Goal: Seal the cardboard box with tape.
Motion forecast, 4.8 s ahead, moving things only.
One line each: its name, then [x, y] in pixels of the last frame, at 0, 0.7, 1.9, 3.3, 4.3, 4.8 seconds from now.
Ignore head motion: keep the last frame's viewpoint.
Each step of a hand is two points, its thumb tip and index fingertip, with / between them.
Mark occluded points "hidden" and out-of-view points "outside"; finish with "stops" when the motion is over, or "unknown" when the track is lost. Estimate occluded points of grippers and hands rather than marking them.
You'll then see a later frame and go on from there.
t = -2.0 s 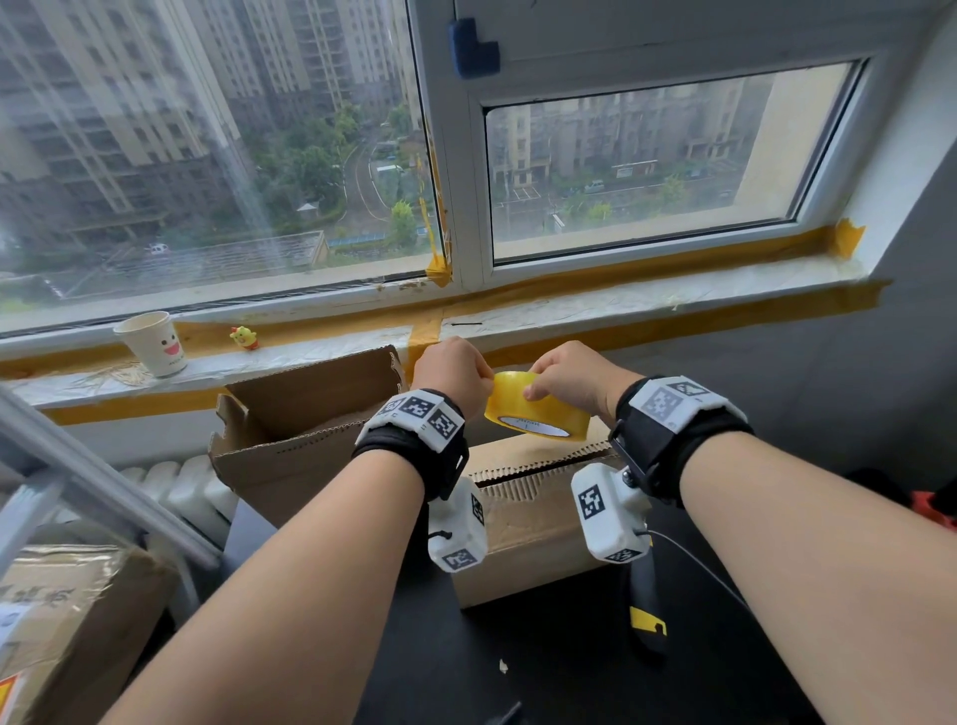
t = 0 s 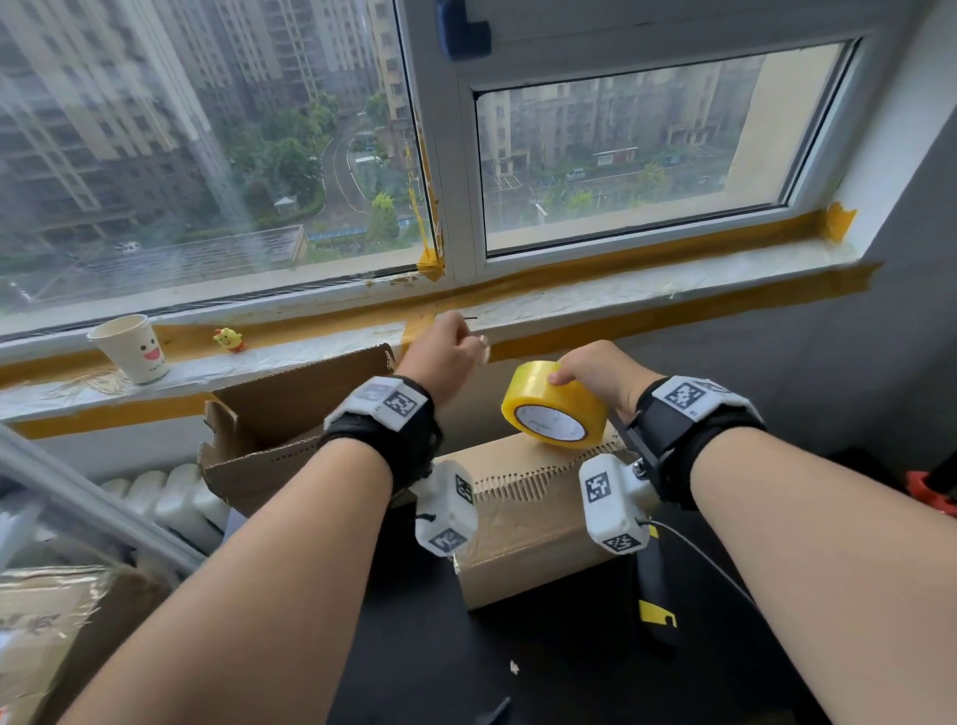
yellow tape roll: [553, 405] [547, 393] [514, 408] [515, 388] [524, 386] [543, 375]
left hand: [480, 333]/[477, 347] [533, 423]/[522, 371] [491, 398]/[483, 406] [499, 411]/[492, 357] [476, 382]/[468, 353] [469, 364]/[469, 354]
right hand: [549, 381]/[551, 379] [541, 341]/[539, 358] [522, 362]/[517, 348] [528, 388]/[511, 369] [543, 344]/[534, 357] [551, 323]/[555, 339]

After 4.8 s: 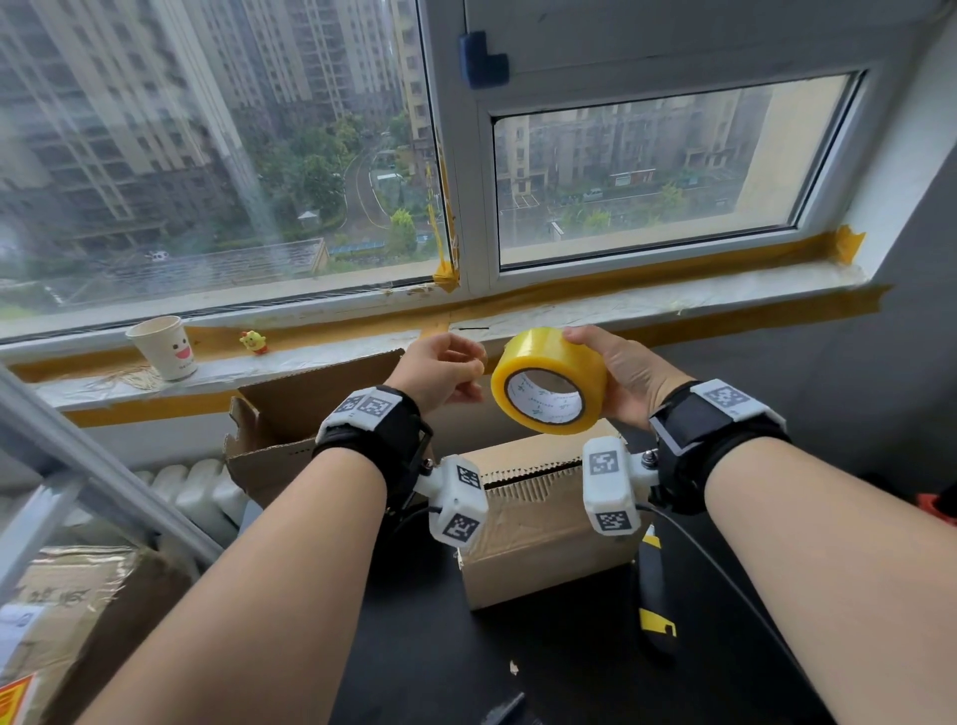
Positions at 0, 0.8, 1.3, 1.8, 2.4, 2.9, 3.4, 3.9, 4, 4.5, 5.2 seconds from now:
yellow tape roll: [549, 381] [553, 429] [553, 431] [551, 432] [554, 436] [553, 437] [556, 437] [565, 413] [564, 405] [568, 398] [567, 398]
small closed cardboard box: [538, 519] [532, 521] [526, 512] [524, 512] [521, 509] [521, 511] [522, 511] [531, 507] stops
left hand: [479, 368]/[479, 359] [493, 491]/[481, 475] [462, 470]/[459, 464] [461, 467]/[457, 457] [486, 474]/[473, 464] [468, 450]/[473, 449] [472, 439]/[474, 441] [533, 373]/[537, 386] [529, 368]/[536, 378] [509, 380]/[514, 388] [514, 374]/[517, 386]
right hand: [557, 331]/[561, 348] [564, 382]/[559, 398] [561, 385]/[558, 403] [560, 386]/[557, 404] [563, 388]/[560, 408] [562, 389]/[558, 407] [565, 387]/[564, 410] [575, 355]/[573, 382] [573, 349]/[572, 374] [559, 342]/[589, 378] [557, 344]/[578, 369]

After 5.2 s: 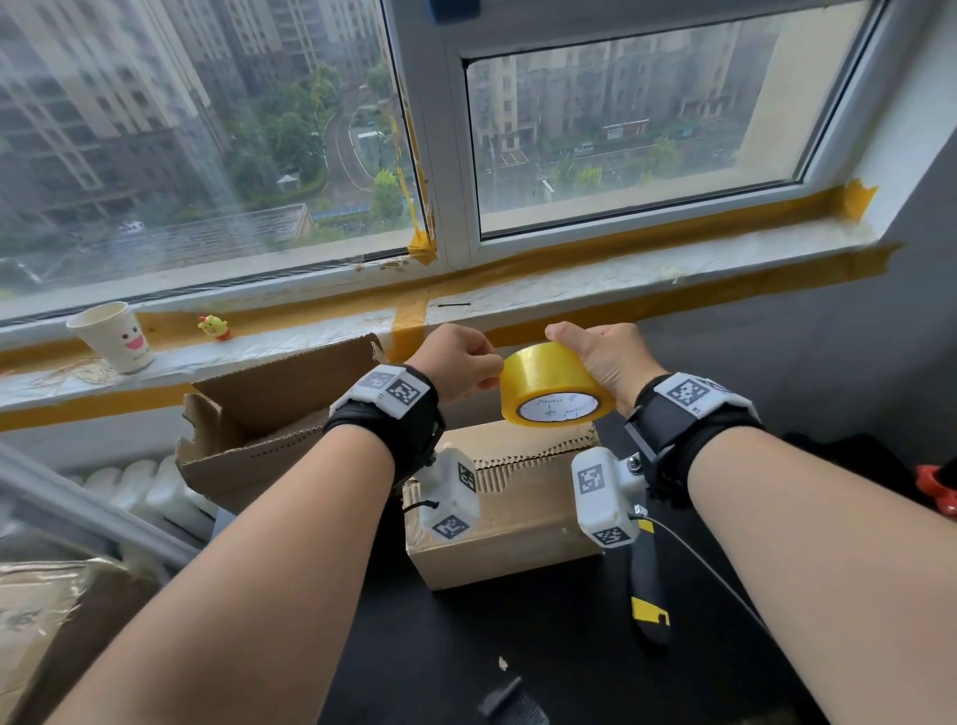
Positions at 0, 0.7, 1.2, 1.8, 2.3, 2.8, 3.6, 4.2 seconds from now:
yellow tape roll: [553, 386] [555, 386] [556, 383] [557, 393] [547, 370] [551, 374] [558, 366] [535, 363]
left hand: [494, 361]/[498, 374] [507, 356]/[504, 370] [499, 346]/[504, 368] [504, 359]/[503, 348] [506, 330]/[502, 337] [501, 329]/[504, 350] [504, 339]/[508, 341] [495, 364]/[487, 358]
right hand: [540, 327]/[565, 354] [547, 330]/[562, 353] [554, 324]/[567, 350] [546, 329]/[562, 355] [548, 313]/[556, 338] [550, 309]/[560, 346] [570, 305]/[599, 343] [537, 308]/[570, 345]

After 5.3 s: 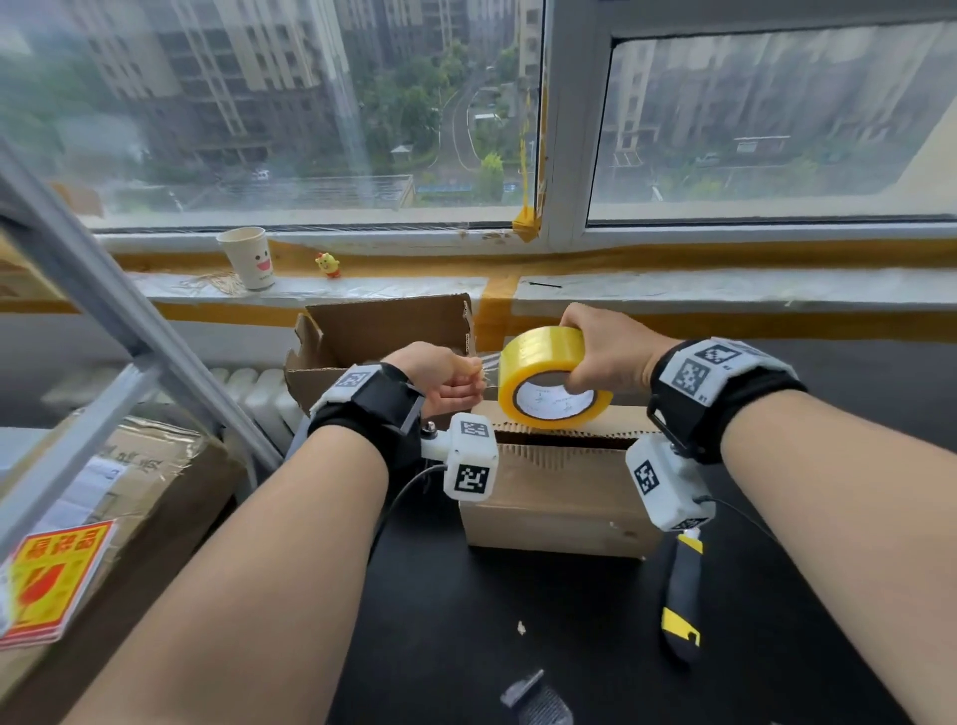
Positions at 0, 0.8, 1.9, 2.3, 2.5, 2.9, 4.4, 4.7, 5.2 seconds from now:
yellow tape roll: [552, 378] [590, 373] [566, 424] [572, 428] [575, 426] [577, 430] [647, 421] [670, 420] [681, 413]
left hand: [478, 370]/[483, 375] [483, 372]/[494, 369] [433, 461]/[442, 458] [490, 463]/[461, 469] [485, 433]/[471, 439] [513, 458]/[480, 461] [501, 454]/[479, 460] stops
right hand: [564, 387]/[560, 339] [634, 369]/[606, 322] [588, 409]/[564, 387] [581, 411]/[561, 387] [583, 411]/[568, 387] [579, 422]/[565, 389] [692, 418]/[698, 406] [720, 422]/[730, 401] [716, 419]/[714, 432]

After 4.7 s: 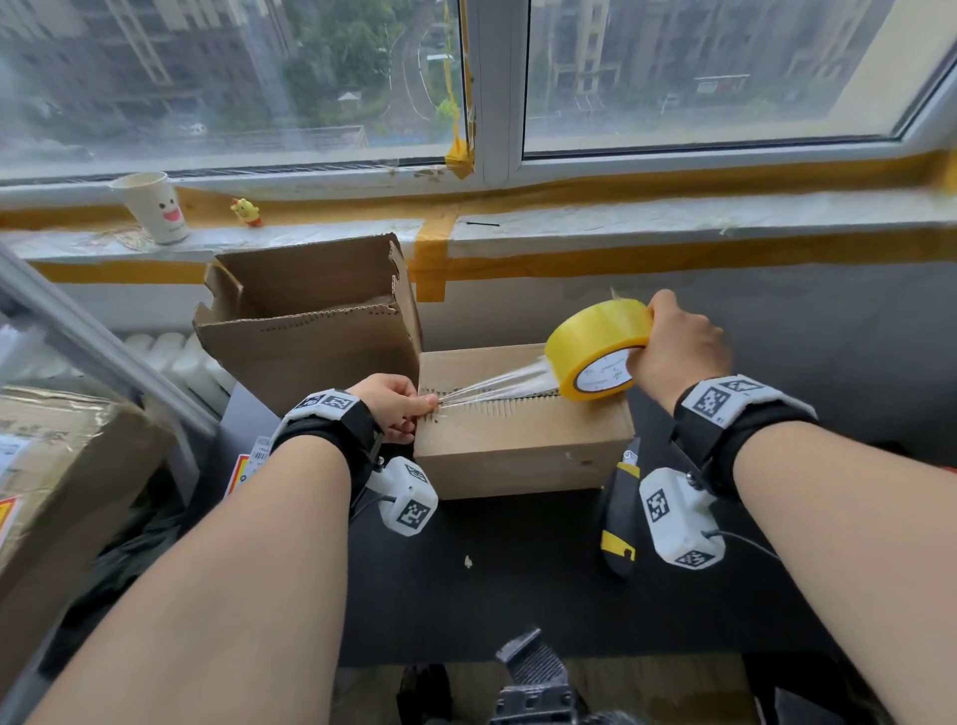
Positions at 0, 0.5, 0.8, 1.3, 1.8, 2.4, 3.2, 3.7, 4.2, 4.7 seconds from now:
yellow tape roll: [600, 350] [613, 344] [648, 344] [666, 358] [663, 377] [655, 377] [652, 385] [652, 394] [656, 387] [638, 262]
small closed cardboard box: [520, 423] [520, 423] [520, 423] [520, 423] [520, 423] [520, 423] [520, 423] [520, 423] [541, 426] [521, 369]
left hand: [438, 399]/[413, 404] [439, 402]/[414, 405] [437, 402]/[413, 406] [435, 407]/[414, 406] [432, 411]/[412, 408] [486, 401]/[421, 396] [600, 376]/[560, 347] [605, 377]/[559, 365] [604, 377]/[561, 371] [553, 239]/[545, 259]
right hand: [646, 348]/[656, 327] [646, 347]/[644, 360] [708, 334]/[693, 350] [723, 350]/[706, 363] [722, 371]/[711, 379] [701, 367]/[695, 388] [696, 384]/[689, 396] [652, 394]/[655, 427] [619, 421]/[612, 427] [624, 301]/[622, 282]

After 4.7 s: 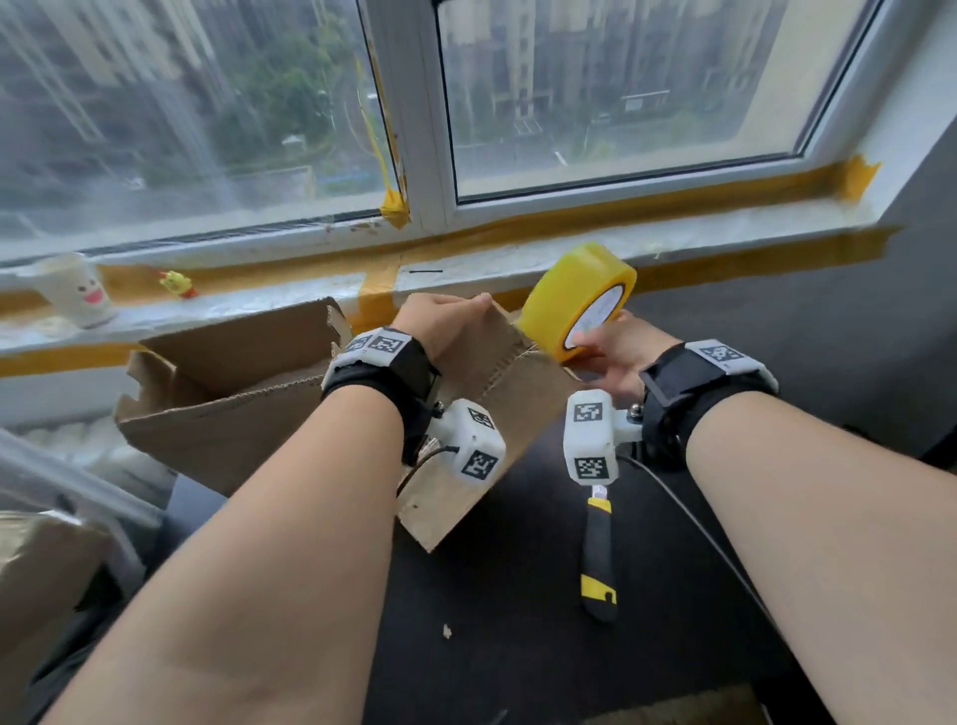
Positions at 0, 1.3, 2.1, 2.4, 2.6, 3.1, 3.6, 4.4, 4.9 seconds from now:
yellow tape roll: [579, 302] [447, 339] [443, 359] [446, 354] [460, 349] [461, 340] stops
small closed cardboard box: [478, 419] [425, 454] [436, 474] stops
black and yellow utility knife: [598, 552] [598, 552] [598, 552] [598, 552] [598, 552] [598, 552] [579, 548] [584, 440] [497, 470]
left hand: [490, 292]/[486, 310] [405, 432]/[414, 361] [455, 444]/[386, 346] [460, 437]/[408, 324] [464, 432]/[452, 349] [465, 414]/[465, 393] [460, 424]/[460, 399] [480, 362]/[456, 390] [476, 367]/[471, 369]
right hand: [569, 342]/[567, 321] [462, 315]/[454, 301] [453, 325]/[441, 324] [462, 329]/[458, 305] [490, 342]/[483, 322] [594, 470]/[598, 471] [566, 549]/[617, 539] [588, 440]/[607, 455] [532, 468]/[548, 455]

